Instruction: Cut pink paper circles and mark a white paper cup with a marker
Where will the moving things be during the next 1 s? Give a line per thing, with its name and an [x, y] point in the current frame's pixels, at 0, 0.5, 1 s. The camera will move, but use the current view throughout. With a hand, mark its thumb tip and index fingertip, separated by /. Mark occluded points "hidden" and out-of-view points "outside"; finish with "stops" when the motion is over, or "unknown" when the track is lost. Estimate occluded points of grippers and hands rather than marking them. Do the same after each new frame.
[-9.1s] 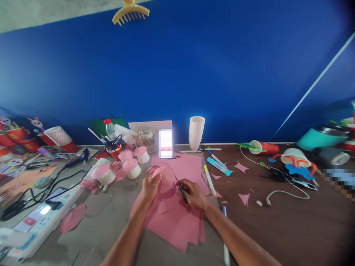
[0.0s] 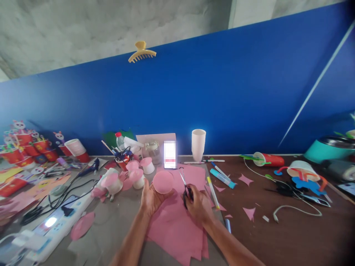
black-handled scissors: [186, 191] [192, 188] [193, 187]
pink paper circle: [163, 182] [176, 190] [176, 193]
left hand: [151, 175]/[162, 173] [175, 191]/[170, 185] [177, 199]/[176, 194]
right hand: [185, 194]/[183, 188] [186, 185]/[187, 184] [183, 187]/[188, 180]

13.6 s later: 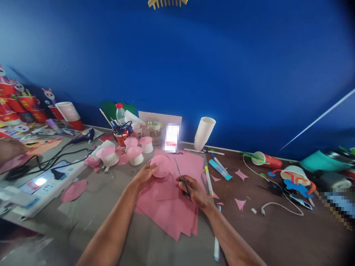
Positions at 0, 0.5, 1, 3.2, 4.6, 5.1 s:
black-handled scissors: [183, 183] [189, 176] [185, 175] [182, 170] stops
white marker with yellow ends: [209, 181] [209, 181] [209, 181] [207, 175] [188, 173] [191, 175]
right hand: [176, 180]/[176, 183] [183, 174]/[183, 170] [184, 179]/[182, 170] [207, 176]/[206, 172] [179, 173]/[180, 179] [184, 168]/[185, 180]

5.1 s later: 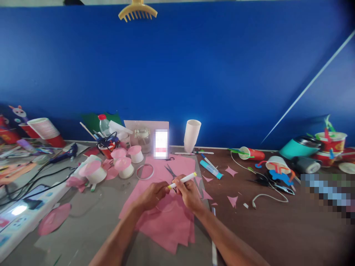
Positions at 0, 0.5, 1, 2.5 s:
white marker with yellow ends: [183, 180] [183, 180] [183, 177] [182, 188]
left hand: [169, 187]/[165, 194] [168, 187]/[165, 194] [178, 188]/[173, 197] [155, 187]/[159, 190]
right hand: [174, 175]/[177, 187] [174, 175]/[176, 187] [173, 176]/[175, 190] [169, 188]/[171, 192]

